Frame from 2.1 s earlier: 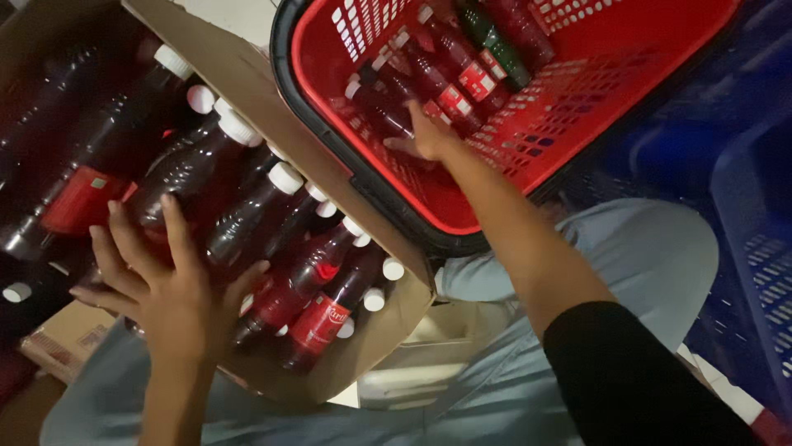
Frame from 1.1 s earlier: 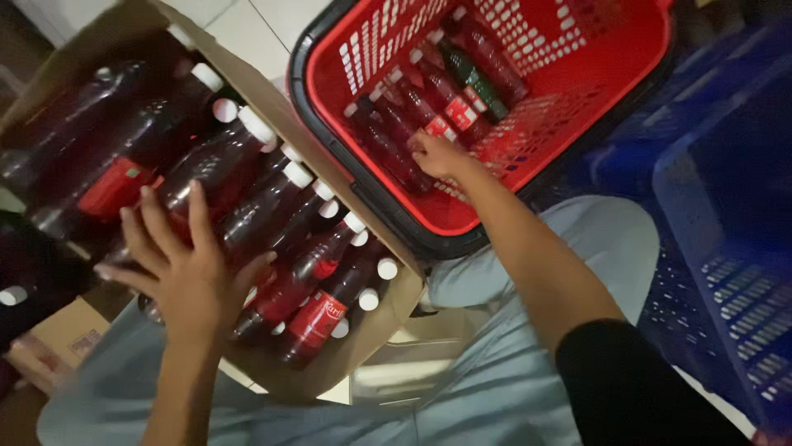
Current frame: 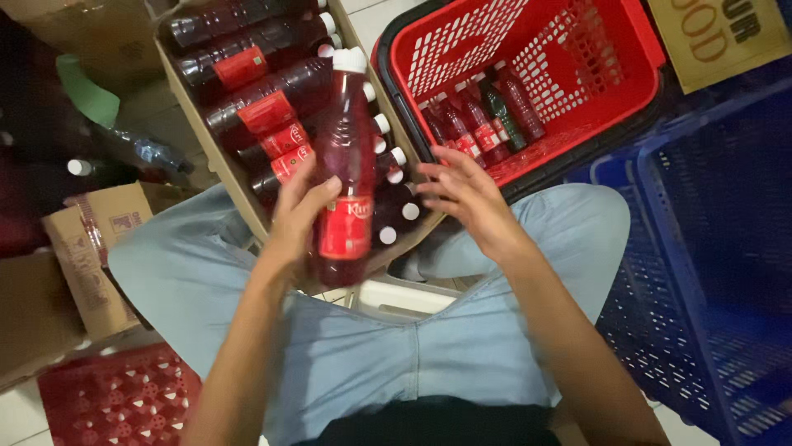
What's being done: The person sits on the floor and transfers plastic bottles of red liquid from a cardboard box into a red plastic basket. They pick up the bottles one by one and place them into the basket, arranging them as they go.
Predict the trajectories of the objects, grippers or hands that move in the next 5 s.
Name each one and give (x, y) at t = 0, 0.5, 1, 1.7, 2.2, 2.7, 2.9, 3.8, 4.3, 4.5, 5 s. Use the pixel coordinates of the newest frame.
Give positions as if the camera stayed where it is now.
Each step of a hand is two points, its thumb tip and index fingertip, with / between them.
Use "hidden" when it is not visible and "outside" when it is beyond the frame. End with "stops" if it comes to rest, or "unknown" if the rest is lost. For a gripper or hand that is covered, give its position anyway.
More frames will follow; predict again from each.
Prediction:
red drink bottle with white cap: (345, 173) (373, 163) (403, 178) (471, 110) (443, 142) (441, 143) (442, 143) (461, 128) stops
red drink bottle with white cap: (272, 102) (272, 102) (272, 102) (291, 118) (282, 122) (283, 119) (285, 119) (307, 103) (398, 130) (420, 131) (434, 140)
left hand: (347, 192)/(343, 149) (373, 181)/(386, 159) (349, 157)/(355, 139) (283, 147)/(234, 107) (282, 154)/(230, 109) (280, 149)/(232, 108) (280, 151)/(230, 110) (296, 158)/(262, 142) (409, 194)/(397, 188) (440, 212)/(408, 188) (361, 159)/(340, 123)
right hand: (444, 183)/(435, 155) (443, 169)/(400, 144) (405, 211)/(393, 188) (463, 126)/(491, 106) (447, 163)/(464, 144) (454, 182)/(445, 162) (453, 183)/(442, 168) (464, 149)/(462, 120) (431, 145)/(420, 119) (428, 143)/(420, 130) (427, 152)/(426, 130)

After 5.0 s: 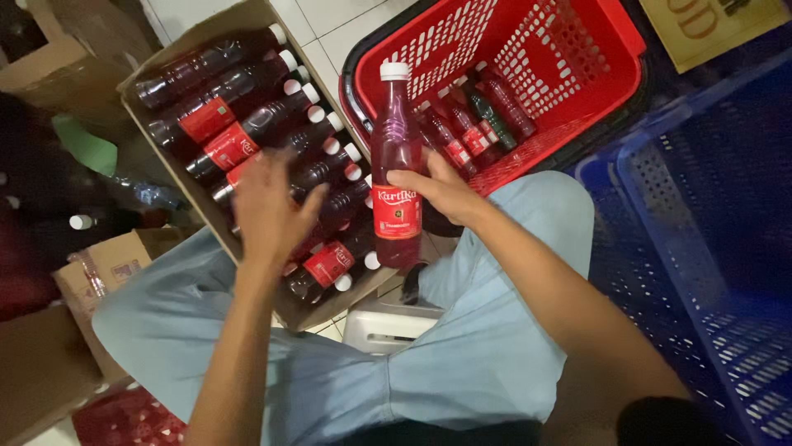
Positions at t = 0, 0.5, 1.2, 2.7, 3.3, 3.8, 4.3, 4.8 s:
red drink bottle with white cap: (397, 167) (421, 153) (449, 119) (453, 132) stops
red drink bottle with white cap: (332, 263) (332, 263) (332, 263) (332, 263) (332, 263) (356, 245) (353, 265) (367, 247)
left hand: (323, 198)/(297, 165) (306, 213)/(260, 157) (310, 212)/(255, 146) (309, 219)/(255, 154) (338, 254)/(315, 209) (330, 267)/(326, 253) (358, 306)/(342, 284) (368, 318)/(368, 271)
right hand: (385, 186)/(385, 161) (412, 162)/(414, 149) (442, 144)/(463, 123) (424, 171)/(418, 149) (402, 216)/(395, 178) (410, 210)/(405, 172) (411, 204)/(406, 167) (409, 198)/(403, 176)

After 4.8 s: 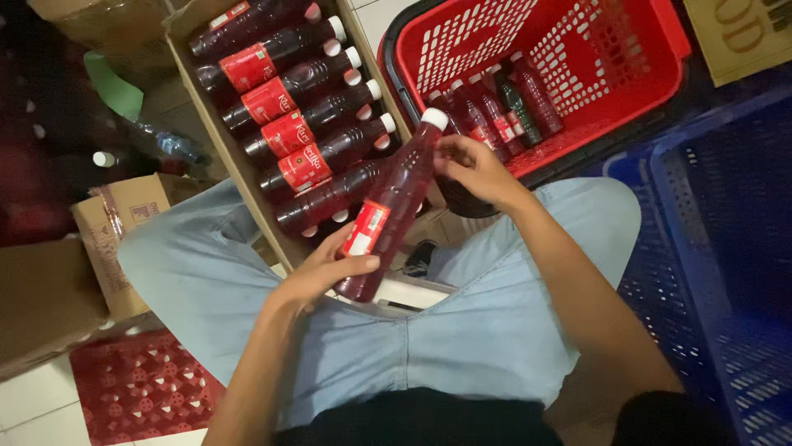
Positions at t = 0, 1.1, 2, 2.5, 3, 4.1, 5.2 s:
red drink bottle with white cap: (391, 208) (465, 168) (496, 100) (492, 107) (499, 110) stops
red drink bottle with white cap: (334, 196) (334, 196) (334, 196) (334, 196) (334, 196) (355, 191) (363, 173)
left hand: (386, 274)/(388, 233) (357, 223)/(351, 144) (352, 216)/(347, 144) (354, 216)/(343, 149) (353, 216)/(345, 148) (351, 212)/(340, 175) (355, 168)/(382, 161)
right hand: (435, 169)/(431, 147) (469, 129)/(452, 137) (482, 114)/(503, 75) (484, 122)/(498, 83) (477, 127)/(494, 101) (416, 185)/(412, 164) (418, 207)/(396, 191)

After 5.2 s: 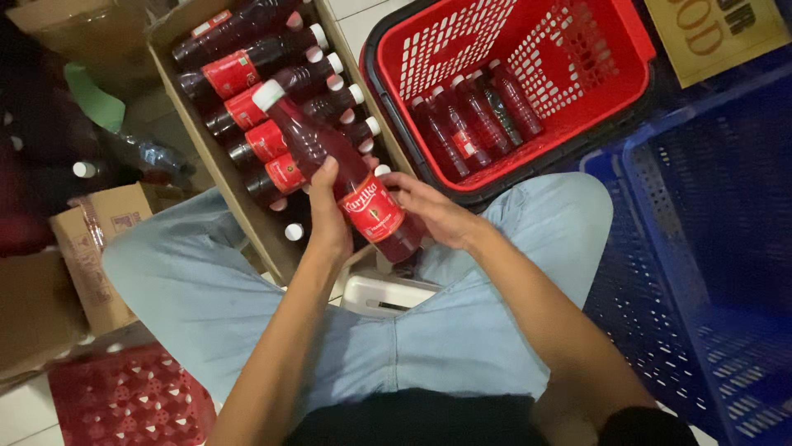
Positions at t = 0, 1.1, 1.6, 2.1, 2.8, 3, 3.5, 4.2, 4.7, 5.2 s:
red drink bottle with white cap: (343, 173) (464, 106) (512, 94) (497, 104) (504, 103) stops
red drink bottle with white cap: (287, 172) (287, 172) (287, 172) (287, 172) (287, 172) (287, 172) (287, 172) (348, 186) (343, 179) (398, 187)
left hand: (333, 166)/(360, 160) (348, 167)/(327, 107) (331, 158)/(324, 112) (341, 157)/(319, 118) (327, 164)/(322, 115) (330, 172)/(320, 116) (318, 162)/(312, 142) (347, 220)/(326, 188) (337, 181)/(339, 155) (348, 170)/(364, 164)
right hand: (397, 204)/(376, 189) (465, 132)/(488, 122) (509, 107)/(535, 84) (513, 121)/(514, 93) (495, 150)/(503, 146) (482, 154)/(482, 154) (430, 188)/(422, 150) (435, 196)/(423, 160) (390, 174)/(390, 151) (407, 185)/(382, 207)

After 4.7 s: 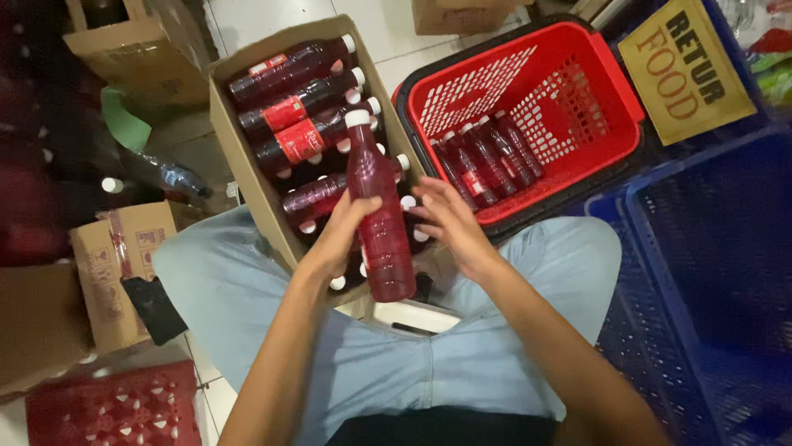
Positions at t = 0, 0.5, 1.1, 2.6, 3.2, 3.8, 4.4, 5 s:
red drink bottle with white cap: (377, 208) (425, 218) (440, 207) (519, 138) (524, 143) stops
red drink bottle with white cap: (324, 196) (324, 196) (324, 196) (324, 196) (324, 196) (324, 196) (356, 181) (373, 172)
left hand: (381, 209)/(378, 186) (397, 199)/(403, 195) (350, 225)/(331, 161) (353, 206)/(342, 166) (340, 221)/(332, 168) (344, 213)/(338, 169) (339, 215)/(331, 176) (389, 225)/(384, 203)
right hand: (427, 205)/(424, 185) (440, 216)/(413, 235) (448, 224)/(442, 206) (528, 160)/(526, 139) (513, 169)/(516, 163) (465, 178)/(463, 156) (431, 214)/(432, 191) (427, 208)/(440, 183)

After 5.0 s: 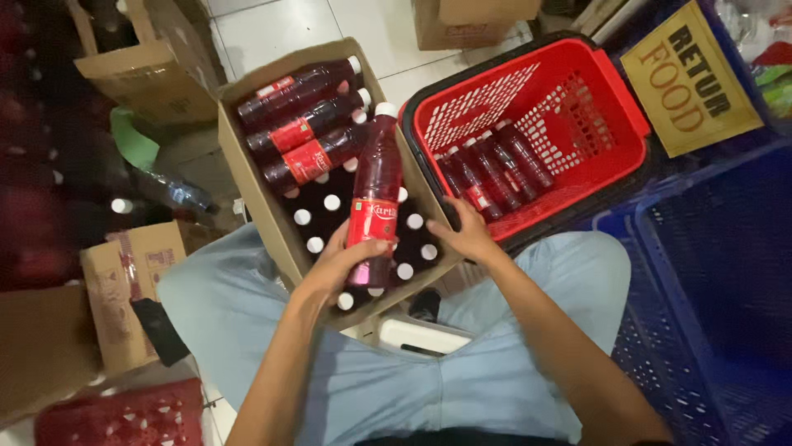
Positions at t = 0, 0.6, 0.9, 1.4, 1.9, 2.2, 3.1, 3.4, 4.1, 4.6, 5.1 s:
red drink bottle with white cap: (375, 198) (427, 205) (456, 217) (543, 157) (504, 160) (466, 172) (438, 188) (438, 186) (445, 180) stops
red drink bottle with white cap: (319, 154) (319, 154) (319, 154) (319, 154) (336, 150) (329, 157) (322, 159) stops
left hand: (391, 255)/(387, 230) (441, 282)/(435, 236) (464, 275)/(438, 253) (326, 184)/(310, 139) (325, 194)/(319, 136) (327, 185)/(304, 156) (315, 199)/(295, 164) (313, 203)/(292, 166) (318, 197)/(296, 163) stops
right hand: (431, 229)/(443, 202) (418, 237)/(414, 207) (442, 228)/(436, 214) (546, 153)/(530, 149) (502, 148)/(506, 157) (460, 181)/(475, 181) (451, 211)/(450, 190) (447, 221)/(450, 188) (452, 189)/(457, 189) (455, 199)/(455, 192) (456, 188)/(460, 193)

